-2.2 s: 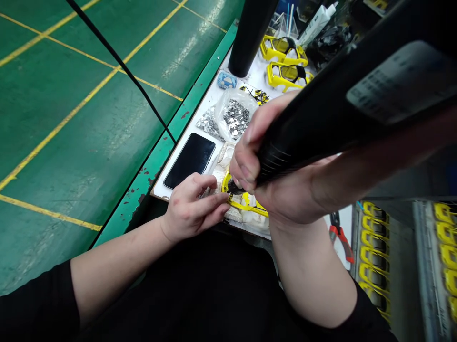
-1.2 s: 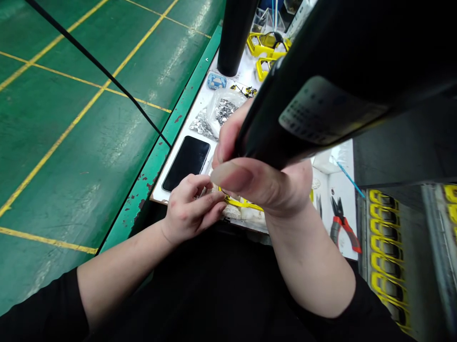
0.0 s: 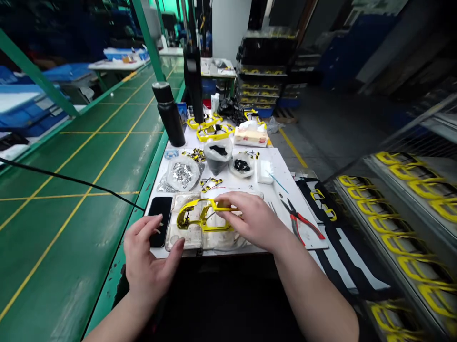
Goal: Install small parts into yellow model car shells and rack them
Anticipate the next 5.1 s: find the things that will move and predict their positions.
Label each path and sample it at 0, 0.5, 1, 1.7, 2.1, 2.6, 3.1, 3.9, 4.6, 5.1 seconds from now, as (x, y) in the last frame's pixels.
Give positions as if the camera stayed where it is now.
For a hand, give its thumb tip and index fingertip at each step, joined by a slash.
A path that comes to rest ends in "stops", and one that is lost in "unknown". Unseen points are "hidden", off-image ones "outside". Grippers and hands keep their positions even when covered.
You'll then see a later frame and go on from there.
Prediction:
yellow model car shell: (207, 215) (236, 217) (250, 267) (254, 270) (277, 284) (305, 324) outside (287, 319) (283, 309) (295, 323)
red-handled pliers: (296, 216) (296, 216) (296, 216) (296, 216) (296, 216) (296, 216) (296, 216) (310, 287) (310, 281) (313, 284)
left hand: (180, 234)/(163, 214) (243, 224)/(232, 201) (279, 325)/(267, 261) (280, 315)/(268, 265) outside/(315, 286) unknown
right hand: (220, 209)/(215, 199) (257, 231)/(255, 204) (269, 261)/(265, 244) (272, 263)/(269, 248) (288, 275)/(302, 260) (319, 335)/(322, 294) (306, 233)/(312, 220) (317, 301)/(306, 281) (308, 301)/(300, 275) (308, 297)/(305, 291)

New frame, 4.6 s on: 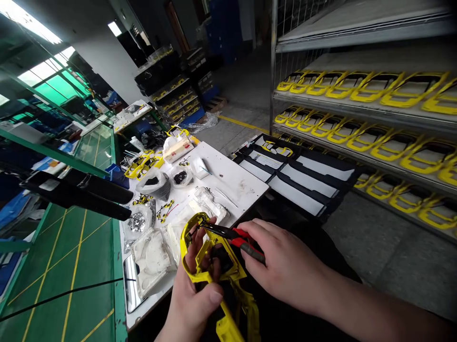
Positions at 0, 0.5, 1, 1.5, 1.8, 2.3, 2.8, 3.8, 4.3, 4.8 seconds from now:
yellow model car shell: (218, 276) (223, 280) (221, 282) (205, 300) (175, 312) (173, 271) (171, 271) (159, 229) (178, 232) (178, 230)
red-handled pliers: (234, 236) (235, 237) (234, 236) (234, 252) (197, 296) (178, 295) (184, 296) (233, 190) (204, 189) (204, 189)
left hand: (215, 284)/(191, 230) (228, 279)/(203, 226) (224, 276)/(203, 227) (185, 309)/(188, 235) outside/(174, 243) outside/(142, 247) (189, 335)/(149, 249) (162, 232)/(165, 213) (167, 251)/(161, 219) (175, 237)/(167, 222)
right hand: (246, 250)/(235, 235) (248, 247)/(245, 243) (255, 245)/(246, 238) (242, 261)/(232, 244) (220, 297)/(192, 271) (205, 283)/(181, 266) (211, 284)/(203, 285) (237, 201)/(234, 186) (196, 225)/(185, 211) (190, 225)/(186, 213)

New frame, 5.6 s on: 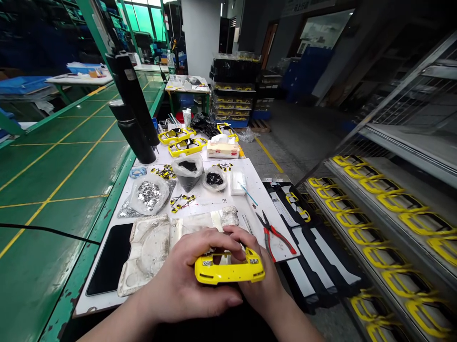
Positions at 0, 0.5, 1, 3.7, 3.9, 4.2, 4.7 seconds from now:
yellow model car shell: (229, 264) (229, 269) (231, 273) outside outside outside outside
left hand: (248, 315)/(244, 255) outside/(243, 261) (247, 327)/(245, 256) unknown
right hand: (229, 253)/(230, 238) (232, 251)/(230, 238) (230, 257)/(230, 236) outside outside outside outside

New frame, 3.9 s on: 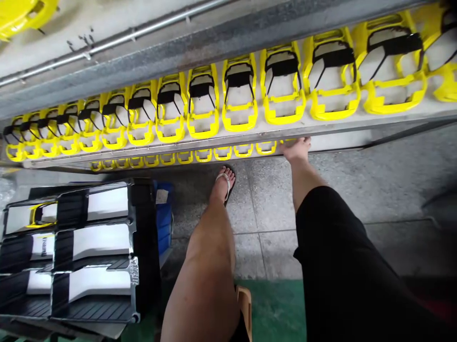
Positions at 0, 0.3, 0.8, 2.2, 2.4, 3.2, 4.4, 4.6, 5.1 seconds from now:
yellow model car shell: (291, 142) (291, 141) (283, 151) hidden hidden hidden hidden hidden hidden
right hand: (282, 143)/(293, 137) (280, 147)/(292, 138) (263, 171)/(274, 161) unknown

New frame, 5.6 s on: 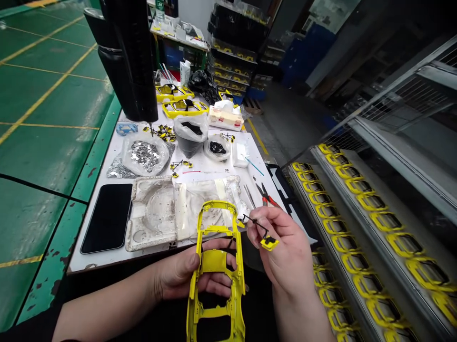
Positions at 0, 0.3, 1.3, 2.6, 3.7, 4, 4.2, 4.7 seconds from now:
yellow model car shell: (216, 271) (218, 274) (217, 277) (218, 277) (290, 307) (306, 315) (315, 320) (315, 314)
small black and yellow headlight part: (257, 231) (252, 242) (251, 231) (239, 228) (309, 251) (315, 254) (311, 254) (318, 260)
left hand: (198, 258)/(235, 247) (199, 260)/(236, 247) (201, 256)/(235, 247) (203, 255)/(235, 247) (284, 254)/(288, 250) (301, 268)/(300, 252) (311, 252)/(305, 250) (319, 258)/(302, 253)
right hand: (256, 218)/(253, 217) (255, 226)/(251, 228) (252, 222)/(249, 220) (245, 222)/(242, 225) (308, 262)/(303, 267) (311, 269)/(309, 274) (307, 268)/(302, 266) (322, 272)/(305, 241)

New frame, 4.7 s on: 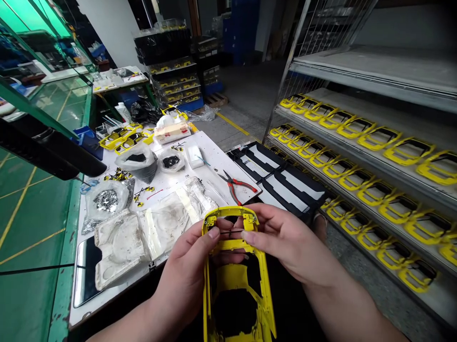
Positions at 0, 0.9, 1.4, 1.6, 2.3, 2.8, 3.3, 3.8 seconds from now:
yellow model car shell: (236, 277) (242, 276) (239, 274) (237, 274) (242, 277) (236, 275) (216, 275) (186, 273)
small black and yellow headlight part: (231, 228) (237, 226) (235, 226) (234, 226) (238, 225) (233, 225) (211, 225) (181, 229)
left hand: (225, 226)/(231, 225) (236, 226)/(234, 226) (232, 224)/(229, 220) (228, 224)/(224, 218) (234, 222)/(227, 219) (226, 224)/(220, 217) (195, 229)/(205, 222) (169, 245)/(185, 225)
right hand: (241, 236)/(235, 212) (248, 229)/(243, 228) (250, 227)/(244, 227) (250, 227)/(244, 226) (254, 224)/(247, 221) (247, 223)/(243, 221) (223, 221)/(221, 218) (187, 197)/(198, 190)

